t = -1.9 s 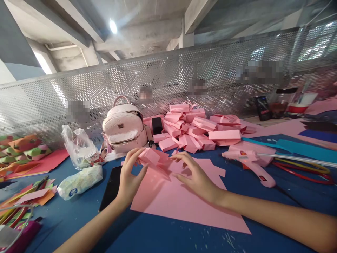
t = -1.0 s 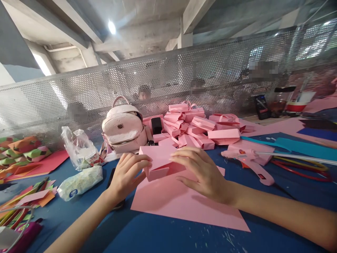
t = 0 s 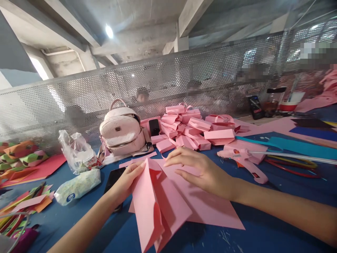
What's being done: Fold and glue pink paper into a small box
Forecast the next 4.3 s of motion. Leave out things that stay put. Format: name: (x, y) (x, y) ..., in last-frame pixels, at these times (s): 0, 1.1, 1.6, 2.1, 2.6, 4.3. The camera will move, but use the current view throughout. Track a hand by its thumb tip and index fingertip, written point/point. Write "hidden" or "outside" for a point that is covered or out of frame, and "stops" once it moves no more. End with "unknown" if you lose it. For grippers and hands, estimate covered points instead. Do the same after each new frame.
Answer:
folded pink paper box: (157, 202) (164, 207) (159, 187) (162, 195) (164, 198) (171, 208)
left hand: (147, 163)/(154, 166) (152, 167)/(159, 168) (136, 174)/(159, 169) (162, 194)/(166, 196) (157, 179)/(165, 179) (158, 194)/(167, 173)
right hand: (177, 169)/(166, 167) (173, 192)/(174, 194) (169, 188)/(163, 178) (170, 193)/(164, 190) (173, 194)/(164, 191) (174, 213)/(173, 217)

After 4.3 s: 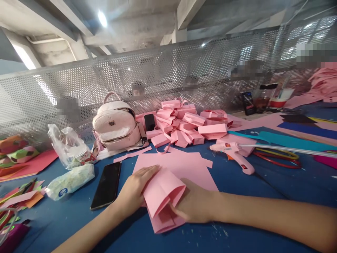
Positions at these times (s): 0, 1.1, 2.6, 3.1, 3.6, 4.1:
folded pink paper box: (164, 199) (159, 189) (155, 166) (157, 166) (160, 162) (163, 173)
right hand: (166, 203)/(166, 206) (169, 177)/(171, 183) (171, 165)/(171, 161) (162, 183)/(164, 169) (170, 160)/(172, 151) (175, 170)/(166, 176)

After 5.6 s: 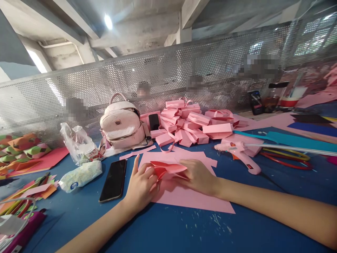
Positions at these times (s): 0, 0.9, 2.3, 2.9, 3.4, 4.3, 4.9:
folded pink paper box: (167, 173) (161, 161) (162, 161) (162, 161) (163, 161) (166, 160) (168, 162)
left hand: (159, 176)/(160, 180) (153, 170)/(158, 162) (161, 176)/(161, 171) (159, 177)/(161, 172) (158, 175)/(162, 172) (163, 177)/(164, 177) (150, 169)/(152, 157)
right hand: (171, 175)/(175, 175) (174, 166)/(171, 166) (171, 172)/(168, 167) (172, 171)/(169, 169) (173, 170)/(172, 173) (170, 177)/(168, 178) (179, 176)/(176, 179)

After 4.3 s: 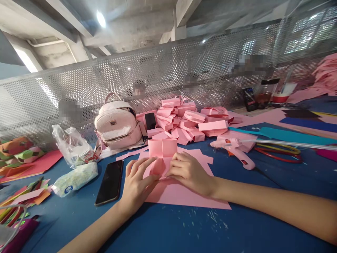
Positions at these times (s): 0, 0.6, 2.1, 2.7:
left hand: (159, 176)/(160, 177) (146, 169)/(148, 156) (160, 185)/(165, 184) (158, 181)/(163, 185)
right hand: (166, 176)/(165, 177) (175, 174)/(173, 178) (171, 179)/(168, 182) (169, 179)/(171, 183)

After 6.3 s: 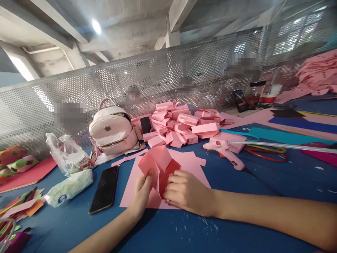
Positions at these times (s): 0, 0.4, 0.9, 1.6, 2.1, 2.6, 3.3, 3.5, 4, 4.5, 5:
folded pink paper box: (158, 171) (156, 173) (155, 181) (170, 168) (173, 171) (174, 171) (170, 167) (170, 171) (165, 172) (170, 182) (173, 180)
right hand: (164, 197)/(169, 198) (167, 198)/(170, 197) (168, 202)/(171, 203) (165, 188)/(165, 187) (190, 179)/(186, 178) (187, 177)/(189, 183) (171, 186)/(171, 189) (172, 185)/(167, 189) (170, 191)/(161, 189) (168, 183)/(165, 159) (169, 178)/(166, 164)

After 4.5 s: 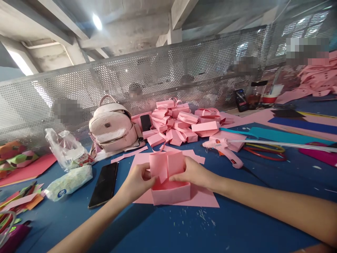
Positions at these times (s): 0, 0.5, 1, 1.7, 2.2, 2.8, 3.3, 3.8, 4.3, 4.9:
folded pink paper box: (169, 179) (172, 176) (177, 165) (176, 174) (175, 174) (176, 172) (175, 171) (178, 176) (171, 171) (166, 164)
left hand: (160, 179)/(164, 175) (158, 167)/(159, 159) (156, 172)/(159, 158) (161, 170)/(167, 186) (161, 172)/(170, 177) (170, 196)/(167, 165) (168, 192)/(167, 167) (167, 192)/(167, 172) (159, 179)/(160, 167) (157, 175)/(156, 163)
right hand: (167, 179)/(165, 156) (168, 174)/(166, 161) (172, 164)/(172, 157) (169, 172)/(171, 164) (169, 172)/(170, 162) (171, 168)/(170, 160) (171, 168)/(170, 160) (172, 174)/(173, 170) (171, 169)/(173, 165) (171, 176)/(162, 172)

